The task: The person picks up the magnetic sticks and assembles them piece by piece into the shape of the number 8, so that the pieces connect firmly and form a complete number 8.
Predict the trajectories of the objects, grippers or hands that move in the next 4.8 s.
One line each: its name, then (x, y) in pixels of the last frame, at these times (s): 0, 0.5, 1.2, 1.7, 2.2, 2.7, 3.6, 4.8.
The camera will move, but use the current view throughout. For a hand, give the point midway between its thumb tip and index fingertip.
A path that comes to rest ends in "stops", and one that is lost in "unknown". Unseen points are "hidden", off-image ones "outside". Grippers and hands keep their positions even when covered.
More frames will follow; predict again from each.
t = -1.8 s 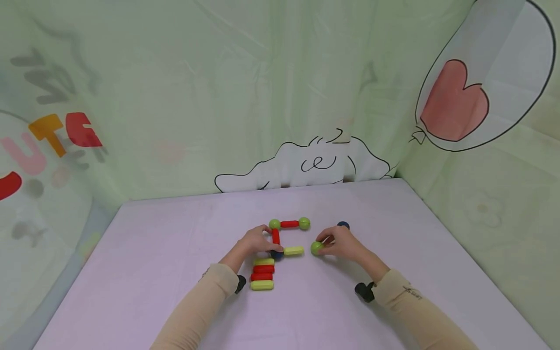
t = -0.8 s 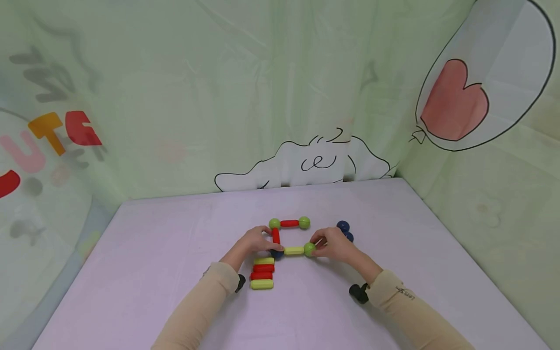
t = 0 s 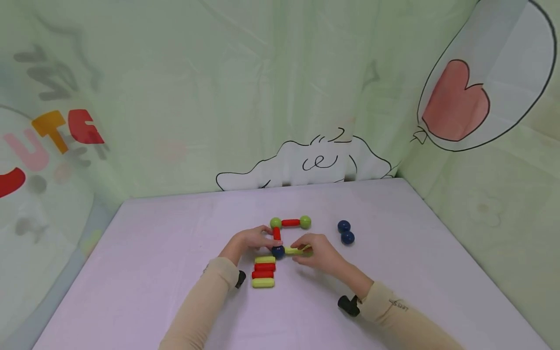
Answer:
yellow magnetic stick: (263, 283) (263, 283) (263, 284) (264, 287) (274, 281) (289, 264) (308, 234) (308, 233)
right hand: (305, 254) (283, 271) (276, 286) (277, 288) (284, 283) (300, 264) (319, 234) (322, 232)

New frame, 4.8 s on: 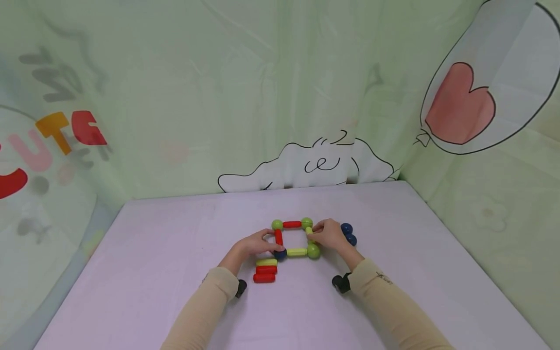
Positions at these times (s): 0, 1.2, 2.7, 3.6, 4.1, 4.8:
yellow magnetic stick: (267, 262) (267, 262) (270, 266) (269, 277) (267, 267) (277, 263)
red magnetic stick: (267, 270) (267, 270) (268, 275) (266, 288) stops
red magnetic stick: (264, 278) (264, 278) (264, 282) (263, 297) stops
left hand: (293, 240) (292, 239) (282, 265) (281, 277) (282, 266) (289, 262)

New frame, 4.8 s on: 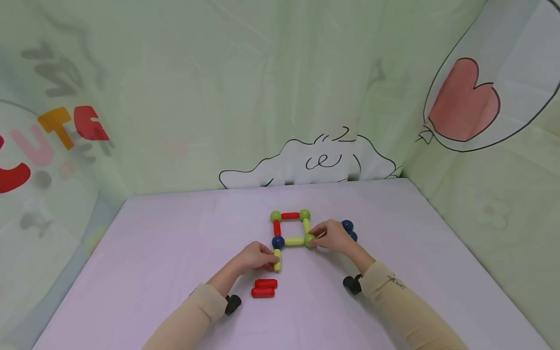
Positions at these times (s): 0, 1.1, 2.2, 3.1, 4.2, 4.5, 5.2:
blue magnetic ball: (353, 236) (353, 236) (353, 236) (348, 239) (341, 247) (328, 256) (301, 267)
left hand: (289, 258) (291, 259) (288, 255) (289, 241) stops
right hand: (321, 239) (321, 239) (320, 239) (353, 230) (352, 246) (340, 253) (313, 264)

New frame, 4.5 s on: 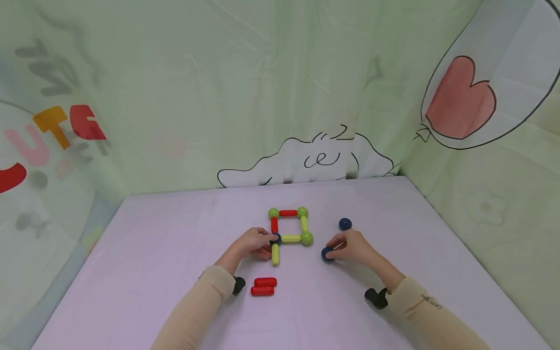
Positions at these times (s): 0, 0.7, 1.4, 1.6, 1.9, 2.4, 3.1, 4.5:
blue magnetic ball: (327, 254) (300, 265) (284, 269) (281, 268) stops
left hand: (287, 238) (288, 236) (288, 235) (287, 236) (287, 236) (288, 236) (288, 236) (278, 280)
right hand: (339, 251) (313, 262) (296, 266) (293, 266) (290, 267) (291, 267) (303, 249) (320, 233)

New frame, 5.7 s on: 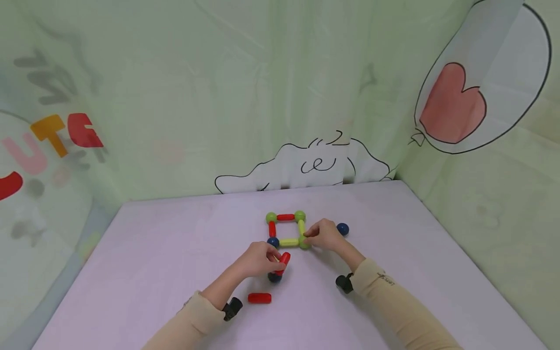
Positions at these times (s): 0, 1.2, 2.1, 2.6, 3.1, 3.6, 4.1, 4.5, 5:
red magnetic stick: (283, 263) (305, 257) stops
left hand: (296, 263) (316, 254) (321, 256) (303, 246) (284, 235) stops
right hand: (317, 239) (318, 238) (318, 238) (318, 238) (318, 238) (317, 237) (321, 234) (334, 226) (349, 220)

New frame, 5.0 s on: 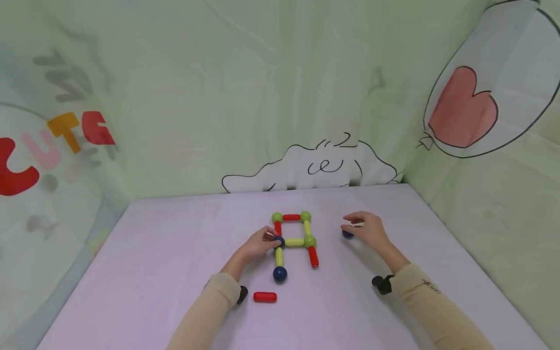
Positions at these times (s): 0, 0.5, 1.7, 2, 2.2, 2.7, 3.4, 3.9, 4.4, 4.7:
blue magnetic ball: (347, 232) (347, 231) (342, 251) (338, 258) (332, 266) (320, 274) (317, 273) (315, 271) stops
right hand: (356, 222) (360, 226) (354, 249) (350, 256) (345, 263) (333, 271) (330, 271) (328, 269) stops

